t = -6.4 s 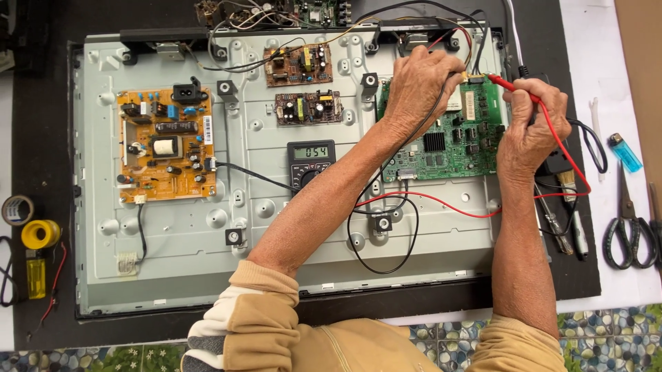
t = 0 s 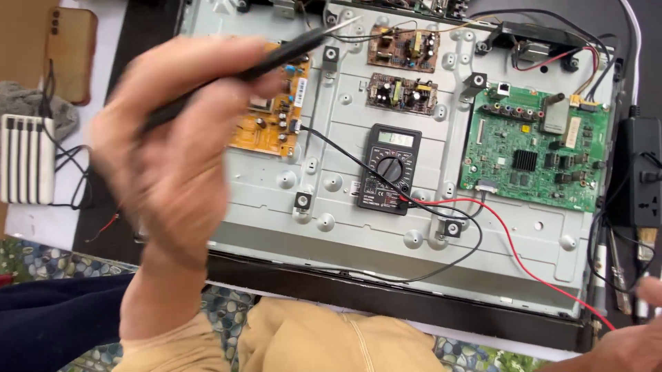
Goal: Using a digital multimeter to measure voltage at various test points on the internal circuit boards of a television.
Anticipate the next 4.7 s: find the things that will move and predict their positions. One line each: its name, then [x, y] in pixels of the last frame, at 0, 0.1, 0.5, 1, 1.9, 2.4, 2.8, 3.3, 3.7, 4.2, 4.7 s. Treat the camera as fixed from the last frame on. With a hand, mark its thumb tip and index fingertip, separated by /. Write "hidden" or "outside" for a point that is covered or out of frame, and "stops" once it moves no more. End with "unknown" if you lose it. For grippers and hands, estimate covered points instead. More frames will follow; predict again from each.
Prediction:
black multimeter probe: [264, 64] [185, 117] [257, 250] [417, 271] [382, 275] [255, 228] [288, 221] [281, 216] [299, 220] [348, 229] [384, 253]
red multimeter probe: hidden [654, 262] [495, 233] [440, 254] [513, 281] [566, 264] [536, 230] [520, 221] [514, 234] [447, 251] [408, 272]
left hand: [237, 81]/[250, 52] [136, 154]/[150, 117] [231, 279]/[244, 256] [396, 294]/[420, 282] [355, 311]/[379, 298] [259, 252]/[250, 243] [288, 247]/[282, 238] [280, 241]/[275, 234] [299, 245]/[296, 238] [346, 250]/[350, 243] [369, 282]/[379, 276]

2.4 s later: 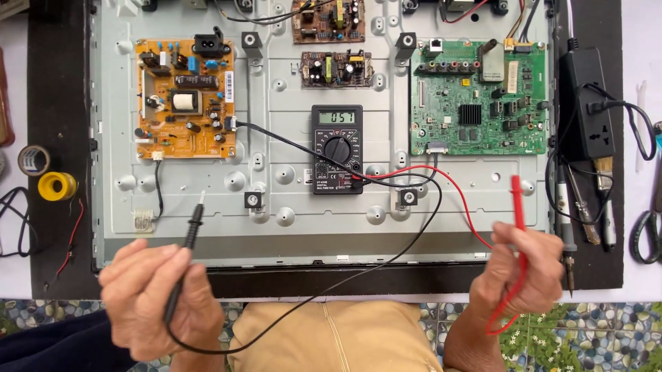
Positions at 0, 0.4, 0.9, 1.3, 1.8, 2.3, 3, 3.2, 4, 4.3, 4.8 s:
black multimeter probe: [189, 240] [226, 225] [220, 221] [239, 221] [294, 220] [333, 237] [347, 239] [344, 227] [297, 208] [276, 212] [265, 202]
red multimeter probe: [518, 209] [485, 182] [473, 175] [462, 190] [401, 221] [367, 250] [340, 253] [340, 246] [466, 187] [460, 179] [457, 175]
left hand: [198, 264]/[187, 256] [231, 251]/[223, 244] [222, 247]/[217, 241] [244, 247]/[239, 240] [297, 242]/[298, 234] [323, 269]/[330, 261] [339, 272]/[348, 258] [340, 271]/[345, 251] [303, 253]/[304, 243] [265, 254]/[248, 234] [263, 244]/[261, 233]
right hand: [507, 247]/[509, 239] [474, 211]/[477, 201] [440, 203]/[466, 192] [434, 211]/[452, 216] [391, 248]/[397, 249] [377, 289]/[372, 277] [344, 309]/[342, 294] [359, 300]/[352, 293] [491, 203]/[479, 202] [482, 191]/[474, 196] [477, 198]/[465, 188]

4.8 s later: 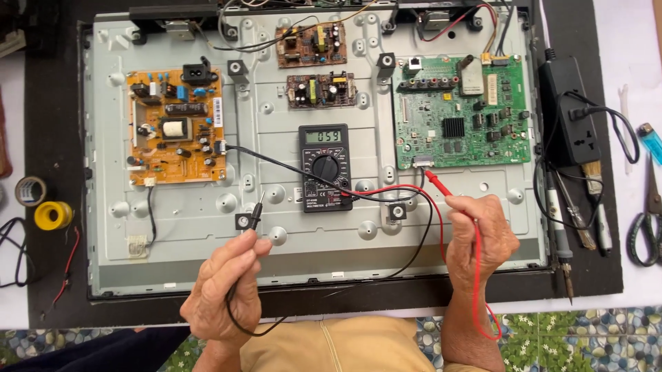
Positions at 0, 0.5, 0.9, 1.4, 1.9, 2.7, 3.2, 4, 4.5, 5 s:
black multimeter probe: [252, 224] [167, 226] [199, 175] [204, 163] stops
left hand: [252, 266]/[249, 256] [164, 254]/[158, 251] [201, 188]/[195, 177] [204, 181]/[201, 170] [204, 182]/[203, 172] [205, 185]/[206, 172] [207, 185]/[211, 173] [212, 184]/[214, 170] [207, 182]/[207, 171] [207, 182]/[206, 171]
right hand: [462, 211]/[450, 201] [460, 196]/[460, 187] [450, 194]/[448, 187] [453, 191]/[449, 186] [451, 196]/[450, 192] [455, 197]/[456, 193] [456, 198]/[456, 193] [456, 197]/[458, 195] [457, 196]/[457, 193] [461, 201]/[461, 199]

